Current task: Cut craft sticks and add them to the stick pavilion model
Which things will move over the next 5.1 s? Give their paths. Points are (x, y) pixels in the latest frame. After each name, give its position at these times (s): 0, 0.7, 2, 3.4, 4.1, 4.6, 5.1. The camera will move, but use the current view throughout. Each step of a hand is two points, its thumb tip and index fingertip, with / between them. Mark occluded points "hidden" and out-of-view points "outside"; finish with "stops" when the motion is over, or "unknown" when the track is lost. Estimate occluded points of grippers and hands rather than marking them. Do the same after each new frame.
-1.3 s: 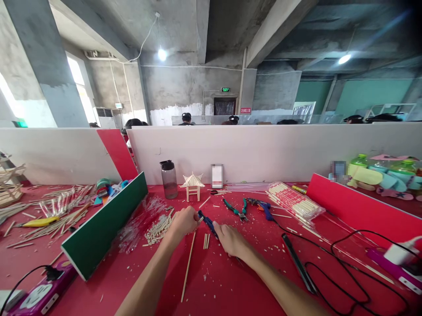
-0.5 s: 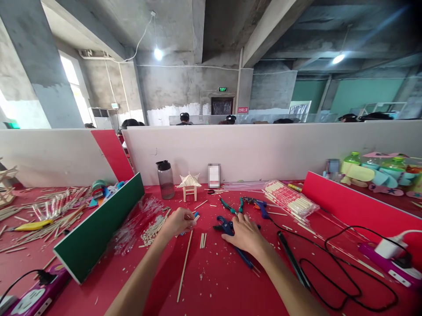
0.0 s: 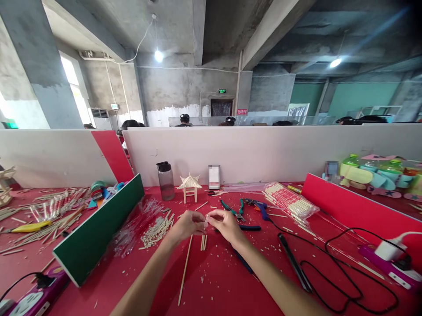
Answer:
bunch of short wooden sticks: (204, 242) (204, 243) (212, 227) stops
short wooden stick: (205, 223) (218, 222) hidden hidden hidden hidden hidden
left hand: (212, 227)/(206, 226) (204, 256)/(212, 236) (213, 234)/(217, 216) (216, 240)/(218, 213) (215, 238)/(217, 216) (217, 241)/(218, 212) (215, 237)/(216, 215)
right hand: (206, 218)/(206, 220) (217, 214)/(218, 214) (211, 221)/(213, 217) (211, 223)/(212, 214) stops

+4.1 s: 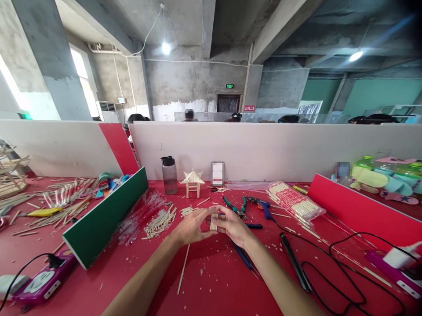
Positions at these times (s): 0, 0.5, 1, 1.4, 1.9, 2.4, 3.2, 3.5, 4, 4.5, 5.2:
bunch of short wooden sticks: (214, 224) (215, 221) (215, 223) (214, 223) (211, 221) (212, 222) (211, 224) (209, 230) (205, 238) stops
short wooden stick: hidden hidden hidden hidden hidden hidden hidden hidden hidden (216, 212) (223, 204)
left hand: (216, 233)/(219, 211) (217, 236)/(220, 208) (215, 232)/(218, 210) (215, 232)/(217, 213) (212, 231)/(214, 211) (214, 232)/(217, 212) (212, 233)/(216, 215) (208, 243)/(215, 224) (203, 247)/(213, 228) (207, 213)/(208, 202) (200, 200)/(203, 196)
right hand: (213, 220)/(212, 210) (212, 218)/(213, 208) (212, 218)/(213, 209) (213, 218)/(213, 209) (212, 218)/(213, 210) (212, 218)/(214, 211) (211, 219)/(214, 212) (207, 228)/(211, 218) (208, 234)/(210, 224) (214, 215)/(217, 208) (222, 207)/(220, 205)

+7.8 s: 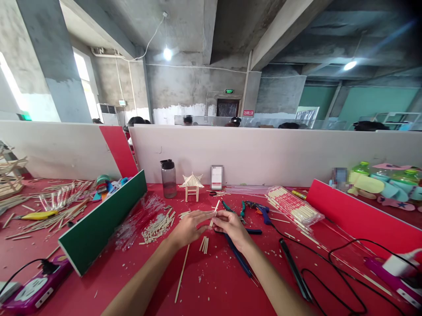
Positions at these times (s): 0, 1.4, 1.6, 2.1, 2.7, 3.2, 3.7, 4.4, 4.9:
blue-handled cutter: (229, 238) (229, 238) (229, 238) (229, 238) (229, 238) (229, 238) (228, 230) (230, 231) (222, 222)
medium-length wooden stick: (216, 211) (216, 213) (216, 212) (216, 213) (216, 213) (214, 214) (203, 211) stops
short wooden stick: (212, 222) (213, 220) (212, 220) (212, 220) (213, 220) (210, 221) (201, 218) stops
left hand: (211, 228)/(217, 214) (216, 227)/(211, 227) (217, 226)/(211, 221) (218, 226)/(213, 223) (218, 226)/(216, 227) (217, 227)/(214, 229) (207, 220)/(203, 222) stops
right hand: (213, 219)/(212, 218) (213, 216)/(214, 217) (212, 217)/(213, 218) (212, 217)/(213, 218) (212, 217)/(213, 218) (211, 218)/(212, 220) (221, 233)/(224, 222) (229, 240)/(232, 227) (222, 220)/(222, 228)

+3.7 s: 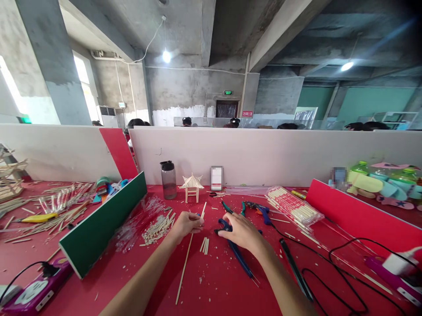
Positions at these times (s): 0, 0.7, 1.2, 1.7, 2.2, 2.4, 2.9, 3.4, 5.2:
blue-handled cutter: (228, 230) (230, 232) (222, 222) (215, 224) stops
medium-length wooden stick: (203, 212) (203, 212) (202, 211) (205, 214) (204, 215) (204, 215) (204, 215) (205, 215) (209, 218)
left hand: (207, 221)/(204, 223) (206, 222)/(202, 224) (204, 222)/(201, 225) (205, 228)/(202, 229) (203, 229)/(201, 230) (203, 229)/(201, 230) (203, 229)/(201, 230) (205, 230)/(201, 230) (212, 230)/(206, 233)
right hand: (221, 234)/(224, 222) (229, 241)/(233, 228) (222, 221)/(223, 228) (216, 225)/(219, 234) (216, 226)/(217, 234) (216, 225)/(218, 234) (216, 226)/(218, 235) (214, 225)/(220, 236) (221, 223)/(228, 238)

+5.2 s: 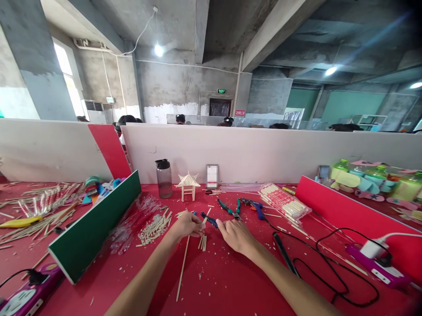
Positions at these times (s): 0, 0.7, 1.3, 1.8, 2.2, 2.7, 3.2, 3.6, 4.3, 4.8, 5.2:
blue-handled cutter: (214, 223) (214, 221) (214, 222) (222, 220) (228, 228) (244, 222) stops
bunch of short wooden sticks: (202, 242) (202, 242) (202, 242) (202, 242) (202, 242) (202, 242) (202, 242) (203, 242) (203, 239) (210, 229) (210, 229)
medium-length wooden stick: (206, 216) (205, 214) (204, 219) (198, 218) (196, 222) (202, 221) (214, 226) (216, 236) (215, 235) hidden hidden
left hand: (209, 227)/(203, 230) (207, 224)/(203, 229) (209, 226)/(203, 230) (203, 224)/(198, 227) (199, 228)/(195, 230) (207, 226)/(202, 228) (200, 247)/(207, 231) (202, 254)/(211, 235) (203, 251)/(211, 235) (208, 237)/(213, 221) (209, 238)/(214, 221)
right hand: (218, 220)/(224, 234) (215, 216)/(223, 231) (217, 218)/(224, 232) (219, 220)/(228, 225) (223, 230)/(230, 221) (202, 218)/(202, 217) (211, 219)/(212, 220) (212, 229)/(211, 227) (211, 228)/(212, 223) (209, 222)/(211, 217) (207, 224)/(209, 219)

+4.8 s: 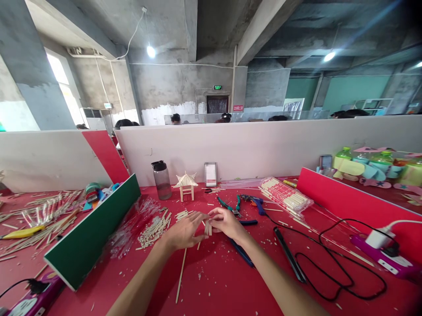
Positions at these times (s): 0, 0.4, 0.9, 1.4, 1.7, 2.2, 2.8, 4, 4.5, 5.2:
bunch of short wooden sticks: (208, 228) (209, 229) (209, 228) (209, 229) (208, 229) (204, 239) (204, 244) stops
left hand: (207, 237)/(211, 220) (208, 237)/(212, 220) (211, 238)/(215, 214) (210, 239)/(215, 220) (210, 240)/(214, 220) (206, 254)/(210, 232) (203, 258)/(210, 233) (206, 253)/(212, 238) (203, 250)/(208, 232) (188, 225)/(195, 224)
right hand: (207, 222)/(209, 216) (204, 223)/(207, 218) (205, 222)/(208, 214) (206, 222)/(208, 215) (205, 223)/(208, 216) (216, 207)/(217, 207) (213, 217)/(212, 219) (214, 260)/(203, 233) (204, 196)/(205, 183) (186, 176)/(182, 172)

